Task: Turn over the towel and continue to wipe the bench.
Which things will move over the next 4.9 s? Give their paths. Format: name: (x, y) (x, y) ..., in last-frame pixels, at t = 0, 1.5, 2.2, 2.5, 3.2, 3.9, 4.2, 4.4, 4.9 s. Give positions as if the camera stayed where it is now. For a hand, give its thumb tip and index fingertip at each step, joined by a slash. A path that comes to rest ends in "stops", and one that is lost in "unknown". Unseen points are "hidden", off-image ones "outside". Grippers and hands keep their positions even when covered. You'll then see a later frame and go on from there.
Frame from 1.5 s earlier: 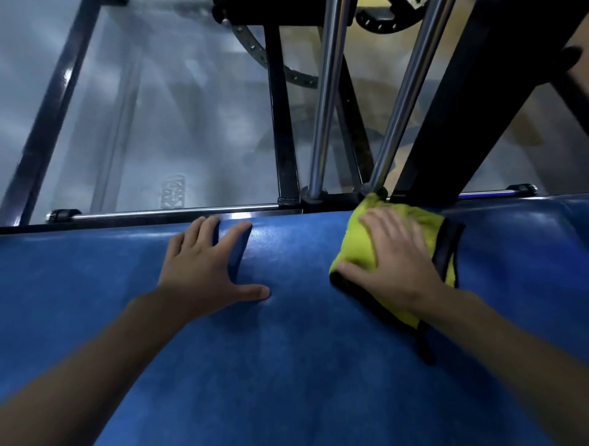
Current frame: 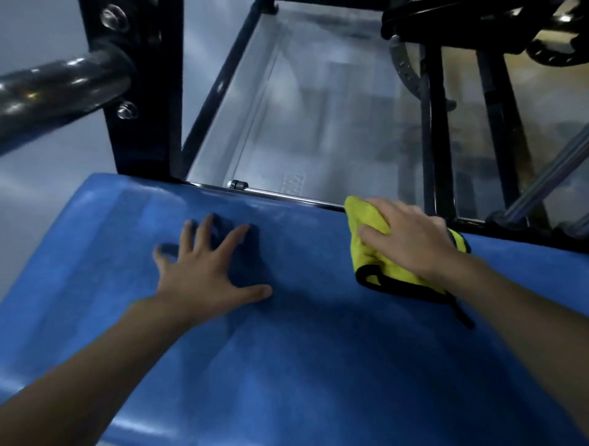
yellow towel with black trim: (403, 252) (197, 213) (133, 205) (114, 195) (44, 275) (5, 344) (67, 353) (178, 356) hidden
left hand: (270, 288)/(245, 220) (96, 306)/(62, 252) (56, 324)/(13, 275) (28, 345)/outside (22, 370)/outside outside outside (92, 381)/(66, 321) unknown
right hand: (357, 225)/(360, 201) (151, 202)/(170, 171) (87, 200)/(102, 164) (62, 197)/(72, 176) outside/(18, 295) outside (32, 383)/outside (138, 356)/(112, 316) unknown

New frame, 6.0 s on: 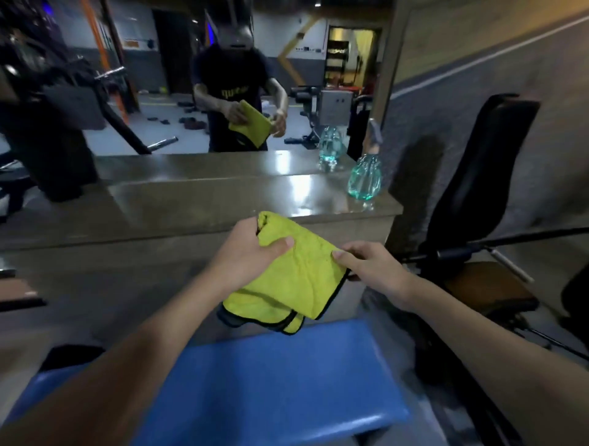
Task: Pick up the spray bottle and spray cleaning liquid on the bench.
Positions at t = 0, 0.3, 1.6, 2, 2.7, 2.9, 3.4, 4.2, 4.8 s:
yellow towel with black trim: (285, 272) (330, 197) (323, 315) (307, 387) (295, 408) (288, 412) (280, 416) (228, 430) outside
teal spray bottle: (365, 171) (365, 171) (400, 371) (371, 438) outside outside outside outside outside
left hand: (292, 238)/(288, 239) (339, 168)/(331, 173) (338, 293)/(329, 292) (330, 400)/(316, 387) (326, 426)/(319, 388) (316, 435)/(312, 390) (303, 411)/(294, 391) (251, 416)/(243, 396) (194, 433)/(185, 411)
right hand: (333, 250)/(332, 259) (376, 177)/(382, 177) (390, 341)/(399, 340) (359, 407)/(366, 394) (358, 426)/(362, 421) (357, 430)/(361, 424) (355, 421)/(358, 419) (304, 425)/(303, 417) (244, 435)/(247, 429)

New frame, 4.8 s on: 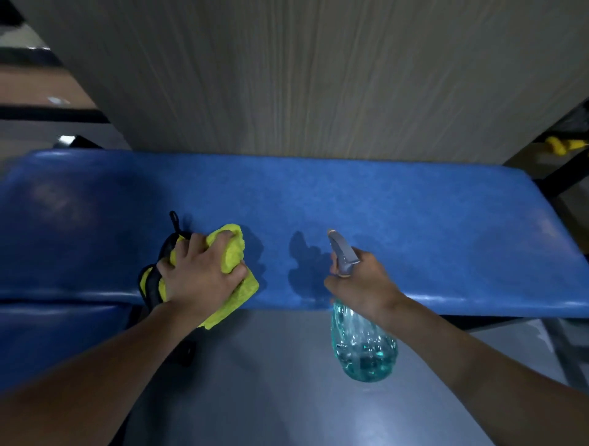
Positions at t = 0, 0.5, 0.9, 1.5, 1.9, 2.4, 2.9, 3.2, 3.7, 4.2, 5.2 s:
yellow towel with black trim: (201, 276) (109, 293) outside outside outside hidden hidden hidden hidden hidden hidden
teal spray bottle: (361, 324) (272, 301) (162, 300) (56, 389) outside outside hidden hidden hidden hidden hidden
left hand: (242, 261)/(228, 231) (141, 274)/(124, 245) (36, 332)/(15, 308) outside outside outside unknown
right hand: (329, 279)/(332, 272) (237, 261)/(243, 253) (116, 272)/(133, 262) outside outside outside unknown

